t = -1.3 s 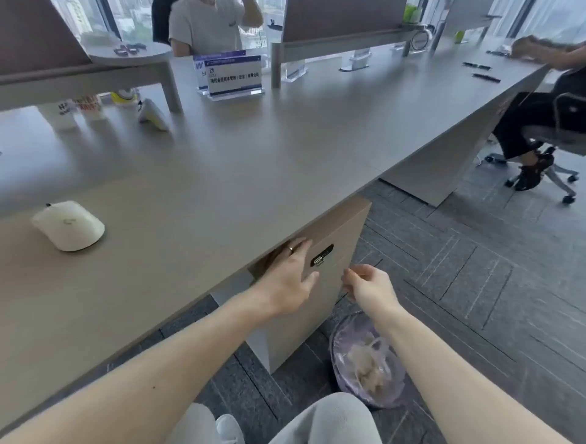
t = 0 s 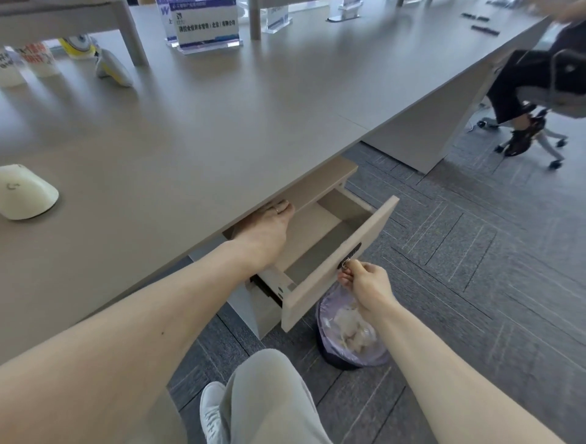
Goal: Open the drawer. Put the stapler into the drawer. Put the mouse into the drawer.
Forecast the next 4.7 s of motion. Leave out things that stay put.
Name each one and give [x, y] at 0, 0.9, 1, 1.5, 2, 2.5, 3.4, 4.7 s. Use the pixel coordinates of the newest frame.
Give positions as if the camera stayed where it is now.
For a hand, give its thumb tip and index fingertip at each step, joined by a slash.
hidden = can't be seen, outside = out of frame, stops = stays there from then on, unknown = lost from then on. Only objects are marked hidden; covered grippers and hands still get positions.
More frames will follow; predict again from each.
light wooden drawer: [320, 252] [362, 289] [359, 288] [356, 287] [366, 290] stops
white computer mouse: [24, 192] [24, 192] [24, 192] [24, 192] [24, 192] [24, 192] [22, 186] [347, 248]
left hand: [263, 224]/[290, 196] [269, 245]/[288, 205] [267, 245]/[288, 205] [265, 244]/[289, 208] [279, 239]/[284, 200] outside outside [294, 285]/[287, 200]
right hand: [347, 265]/[345, 266] [422, 324]/[416, 326] [418, 321]/[414, 321] [414, 318]/[408, 322] [458, 266]/[456, 264] [112, 178]/[143, 152] outside/[12, 155] [344, 262]/[355, 233]

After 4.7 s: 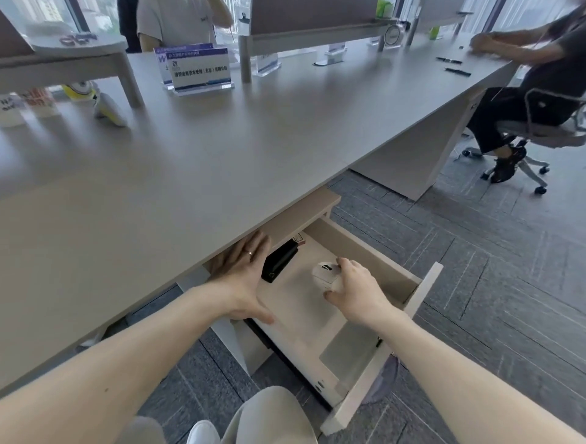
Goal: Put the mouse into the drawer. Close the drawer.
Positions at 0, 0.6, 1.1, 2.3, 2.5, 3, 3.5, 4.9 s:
light wooden drawer: [346, 320] [346, 320] [346, 320] [347, 321] [341, 315] [317, 287] [304, 258] [282, 258]
white computer mouse: [329, 277] [318, 281] [320, 282] [330, 304] [330, 304] [330, 304] hidden hidden
left hand: [274, 317]/[267, 231] [275, 321]/[268, 231] [275, 321]/[267, 231] [281, 323]/[256, 244] [280, 319]/[254, 244] [304, 310]/[254, 244] [286, 297]/[257, 243] [260, 291]/[255, 246]
right hand: [325, 293]/[337, 263] [322, 294]/[325, 276] [323, 296]/[333, 279] [378, 330]/[426, 306] [380, 321]/[405, 311] [341, 275]/[347, 269] [296, 259]/[309, 248] [312, 213]/[325, 196]

